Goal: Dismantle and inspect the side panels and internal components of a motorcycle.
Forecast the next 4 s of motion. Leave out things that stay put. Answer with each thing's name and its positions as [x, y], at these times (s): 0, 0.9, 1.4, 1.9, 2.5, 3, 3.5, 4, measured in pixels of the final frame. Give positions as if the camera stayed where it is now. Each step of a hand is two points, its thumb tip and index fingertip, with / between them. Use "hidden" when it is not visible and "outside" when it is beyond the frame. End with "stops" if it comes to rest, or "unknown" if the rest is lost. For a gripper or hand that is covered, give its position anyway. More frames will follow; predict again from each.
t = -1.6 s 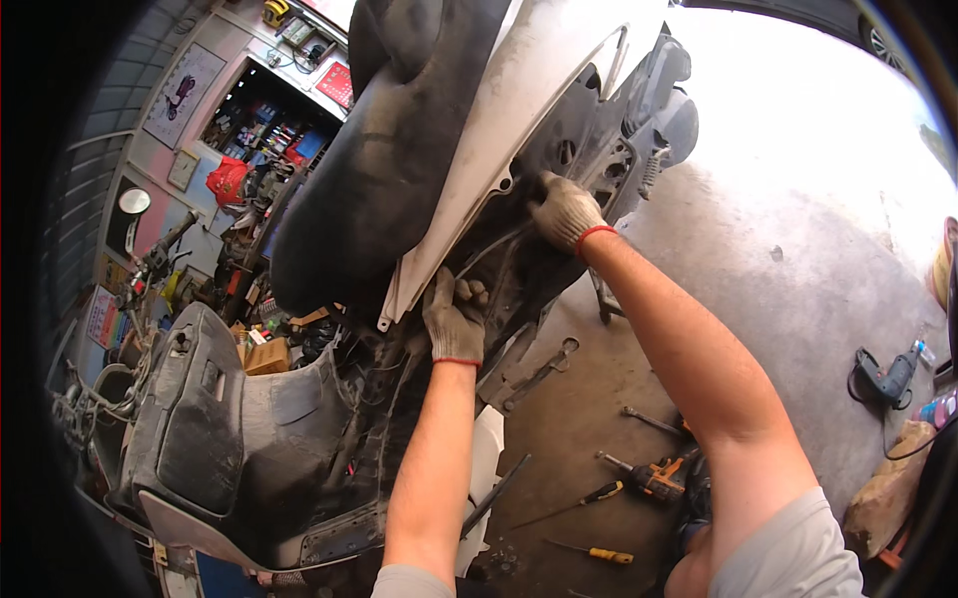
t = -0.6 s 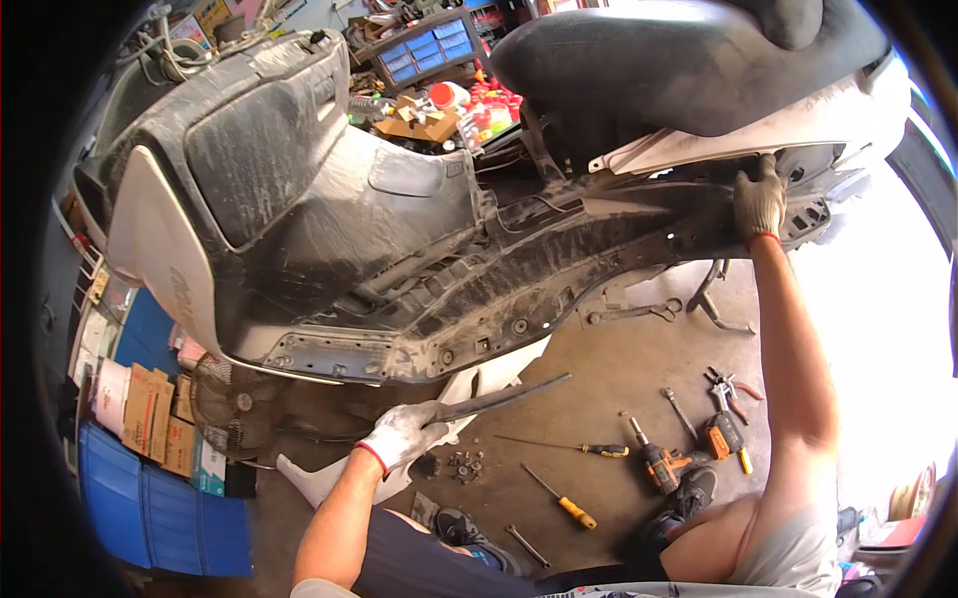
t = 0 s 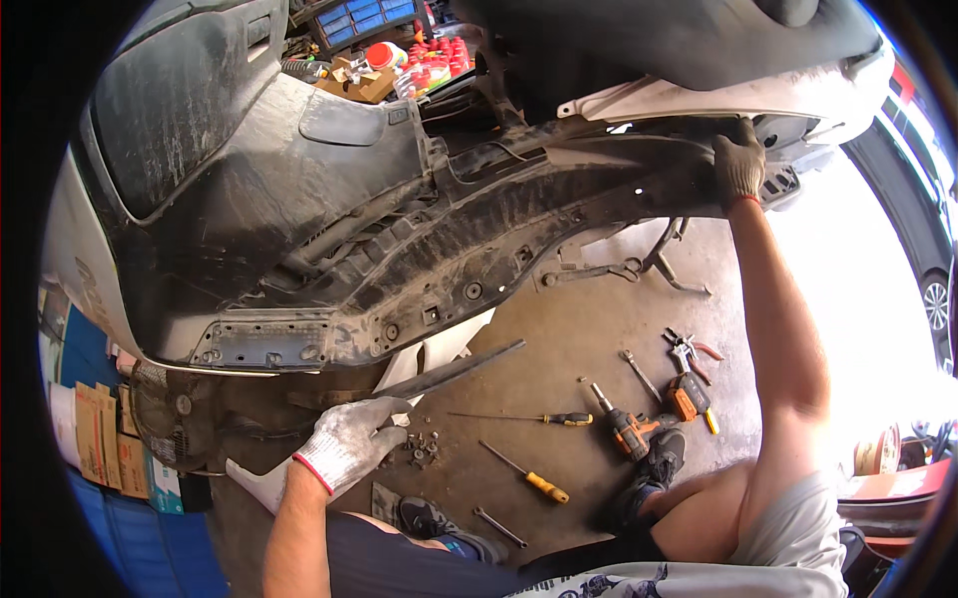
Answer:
long dusty black footboard panel: [501, 232] [509, 228] [481, 232] [479, 238] [490, 224] [487, 232] [565, 200] [624, 200]
left hand: [401, 433]/[404, 407] [358, 427]/[355, 408] [339, 426]/[337, 411] [345, 449]/[342, 422] [498, 367]/[493, 348] [540, 396]/[552, 376] [517, 378]/[515, 359] [487, 349]/[485, 341]
right hand: [718, 137]/[734, 116] [722, 172]/[727, 153] [728, 178]/[729, 162] [726, 190]/[727, 182] [742, 235]/[740, 181] [744, 244]/[745, 182] [727, 242]/[731, 186] [710, 216]/[709, 180]

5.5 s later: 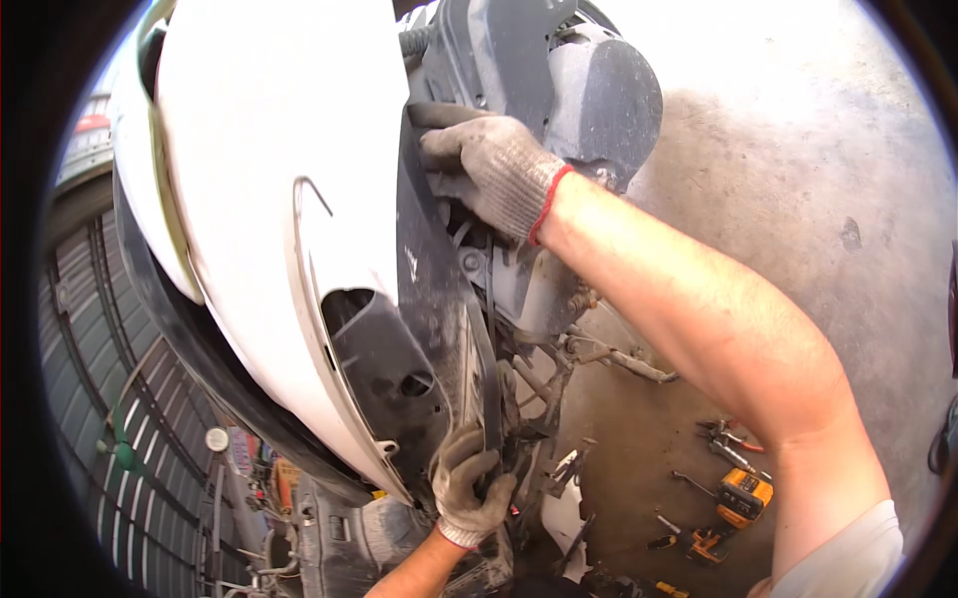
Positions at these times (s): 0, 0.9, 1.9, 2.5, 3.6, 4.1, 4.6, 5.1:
long dusty black footboard panel: [486, 501] [480, 512] [475, 506] [468, 500] [481, 520] stops
left hand: [515, 475]/[490, 454] [502, 478]/[490, 462] [452, 460]/[451, 442] [446, 497]/[444, 483] [524, 574]/[528, 562] [501, 569]/[504, 555] [499, 570]/[502, 556] [511, 575]/[514, 561]
right hand: [425, 142]/[411, 120] [444, 214]/[427, 163] [516, 357]/[491, 329] [529, 404]/[500, 341] [709, 536]/[720, 526] [739, 515]/[743, 494] [676, 493]/[674, 484] [661, 417]/[670, 414]

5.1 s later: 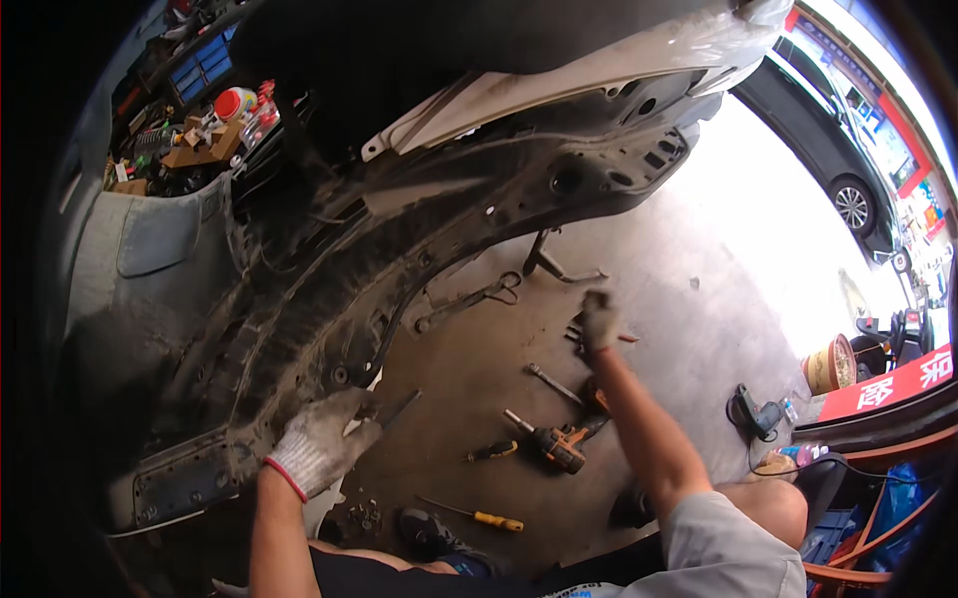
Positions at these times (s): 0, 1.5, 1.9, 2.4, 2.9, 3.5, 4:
long dusty black footboard panel: [359, 284] [363, 320] [370, 315] [377, 285] [402, 249] [356, 309] [356, 309]
left hand: [374, 429]/[369, 406] [481, 483]/[482, 463] [474, 470]/[474, 450] [236, 495]/[245, 496] [375, 525]/[366, 521] [401, 476]/[403, 472] [453, 504]/[456, 493]
right hand: [585, 290]/[582, 297] [669, 149]/[677, 148] [678, 143]/[680, 137] [680, 147]/[678, 138] [692, 174]/[695, 159] [517, 410]/[506, 399] [443, 473]/[435, 463]

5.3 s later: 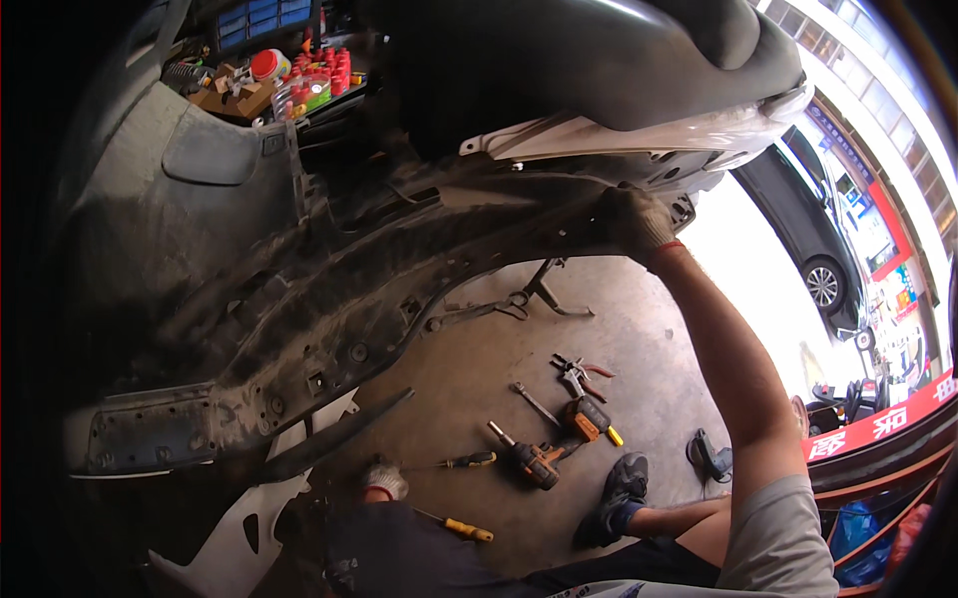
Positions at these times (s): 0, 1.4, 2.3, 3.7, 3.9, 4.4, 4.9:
left hand: [399, 479]/[396, 466] [401, 475]/[393, 463] [344, 548]/[337, 547] [341, 522]/[345, 520] [342, 523]/[331, 521] [353, 510]/[343, 499] [347, 499]/[336, 491]
right hand: [602, 217]/[608, 212] [604, 241]/[600, 214] [619, 219]/[617, 194] [618, 228]/[609, 205] [618, 226]/[612, 202] [612, 231]/[610, 206] [512, 353]/[497, 334]

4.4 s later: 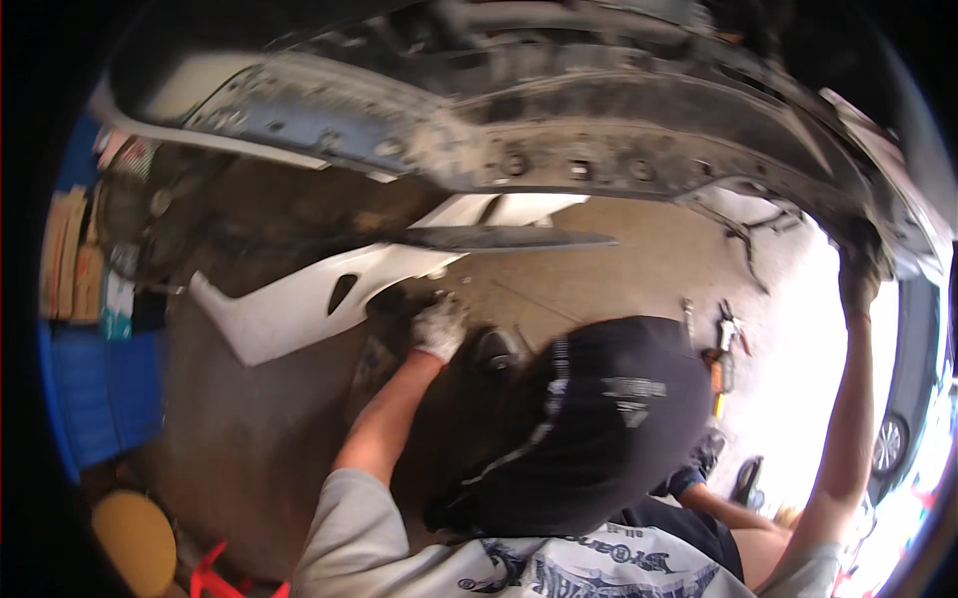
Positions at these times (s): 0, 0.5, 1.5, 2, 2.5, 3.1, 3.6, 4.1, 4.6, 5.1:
left hand: [463, 322]/[461, 305] [476, 306]/[469, 293] [834, 303]/[852, 279] [751, 337]/[755, 320] [754, 340]/[758, 322] [759, 340]/[759, 320] [760, 344]/[760, 322] [768, 344]/[763, 320] [764, 342]/[762, 318] [760, 343]/[758, 318]
right hand: [848, 239]/[859, 220] [755, 268]/[754, 244] [850, 295]/[840, 288] [892, 269]/[892, 270] [880, 258]/[888, 263] stops

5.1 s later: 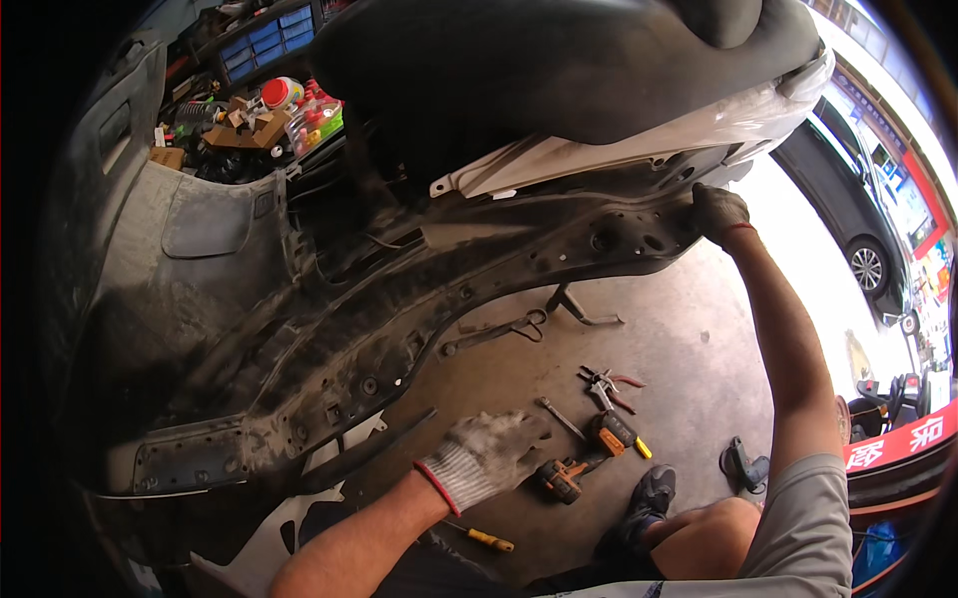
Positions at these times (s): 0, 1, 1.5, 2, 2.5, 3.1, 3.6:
left hand: [544, 454]/[536, 430] [545, 455]/[539, 428] [541, 450]/[541, 426] [542, 447]/[538, 427] [540, 443]/[534, 425] [525, 402]/[522, 386] [523, 394]/[526, 396]
right hand: [691, 212]/[701, 200] [691, 208]/[701, 192] [689, 213]/[702, 206] [695, 209]/[706, 201] [696, 211]/[706, 204] [583, 318]/[576, 301] [540, 398]/[523, 375]

